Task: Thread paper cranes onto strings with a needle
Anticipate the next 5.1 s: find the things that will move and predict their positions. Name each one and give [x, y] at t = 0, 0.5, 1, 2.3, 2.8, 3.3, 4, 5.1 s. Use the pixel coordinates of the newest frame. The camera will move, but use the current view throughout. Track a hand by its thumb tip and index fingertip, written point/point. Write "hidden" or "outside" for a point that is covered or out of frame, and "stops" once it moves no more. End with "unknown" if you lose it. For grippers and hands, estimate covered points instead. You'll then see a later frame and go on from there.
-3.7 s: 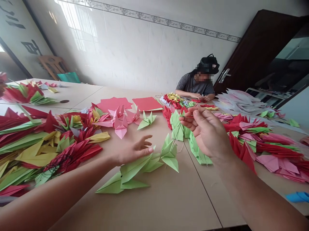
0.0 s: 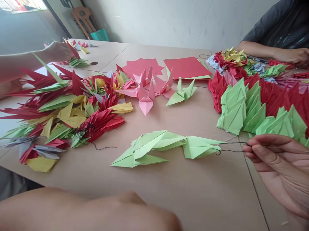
needle with dark thread: [247, 145] [276, 144] [282, 146] outside [260, 138] [265, 131] [198, 111] [199, 107]
green paper crane: [182, 95] [182, 95] [182, 95] [182, 95] [182, 95] [190, 85] [177, 108] [171, 97]
string of green paper cranes: [162, 147] [165, 145] [170, 143] hidden [164, 143] stops
right hand: [249, 147]/[256, 138] [282, 145]/[274, 134] [271, 146]/[267, 140] [300, 144]/[280, 141] [261, 140]/[242, 133] [262, 138]/[242, 137] [204, 110]/[196, 115] [200, 109]/[194, 119]

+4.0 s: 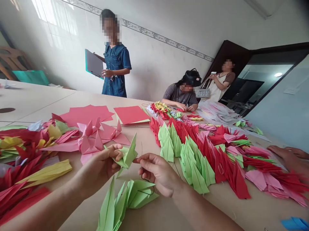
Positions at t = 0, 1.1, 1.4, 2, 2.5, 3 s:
needle with dark thread: [138, 160] [133, 162] [132, 168] [131, 169] hidden hidden
green paper crane: [127, 156] [119, 148] [118, 152] [116, 153] [129, 173] [132, 175]
left hand: [122, 152]/[120, 149] [111, 147]/[113, 135] [111, 151]/[118, 134] [111, 149]/[116, 141] [118, 170]/[114, 155] [120, 177]/[118, 160]
right hand: [139, 160]/[139, 162] [132, 165]/[132, 172] [130, 170]/[131, 180] [130, 178]/[132, 183] [129, 174]/[132, 189] [127, 178]/[128, 185]

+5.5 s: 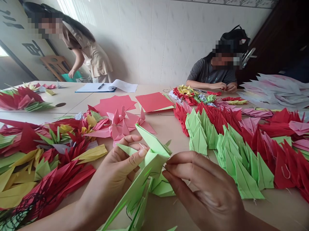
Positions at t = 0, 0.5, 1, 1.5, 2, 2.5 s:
green paper crane: [154, 159] [154, 158] [155, 157] [155, 157] [158, 166] [159, 167]
right hand: [170, 170]/[164, 178] [166, 167]/[166, 176] [174, 169]/[165, 167] [166, 164]/[170, 150] [166, 165]/[165, 153] [167, 169]/[157, 168]

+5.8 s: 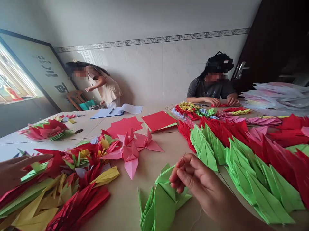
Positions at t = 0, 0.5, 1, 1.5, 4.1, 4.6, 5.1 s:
needle with dark thread: [178, 168] [184, 164] [197, 154] [213, 142] [205, 178] [195, 176] [205, 174]
green paper crane: [164, 189] [171, 187] [184, 187] [184, 198] [173, 189] [175, 189] [185, 182]
string of green paper cranes: [152, 212] [152, 212] [152, 212] [152, 212] [152, 212] [152, 212] [146, 196]
right hand: [178, 166]/[177, 173] [183, 160]/[185, 163] [194, 154]/[196, 156] [203, 151]/[206, 153] [199, 182]/[197, 173] [193, 180]/[192, 182] [206, 175]/[204, 174]

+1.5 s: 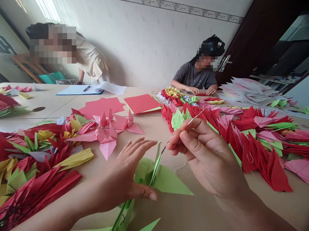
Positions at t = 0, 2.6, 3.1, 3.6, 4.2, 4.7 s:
needle with dark thread: [192, 120] [179, 156] [170, 155] [179, 153] hidden hidden
green paper crane: [157, 175] [149, 167] [152, 166] [164, 160] [171, 158] [171, 158]
string of green paper cranes: [128, 205] [128, 205] [128, 205] [121, 176] [129, 183] [130, 174]
right hand: [180, 131]/[183, 132] [173, 160]/[172, 152] [168, 158]/[167, 160] [180, 153]/[178, 153] [153, 186]/[149, 179] [167, 171]/[162, 172]

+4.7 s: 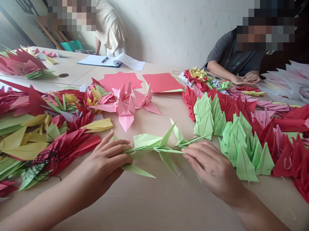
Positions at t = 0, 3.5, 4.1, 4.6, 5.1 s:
needle with dark thread: hidden [252, 132] [273, 133] [283, 130] [296, 127]
green paper crane: [182, 141] [182, 141] [182, 142] [171, 141] [172, 141]
string of green paper cranes: [149, 148] [153, 155] stops
right hand: [187, 153]/[182, 154] [255, 129]/[255, 123] [273, 129]/[272, 122] [291, 128]/[291, 122] [302, 126]/[308, 120]

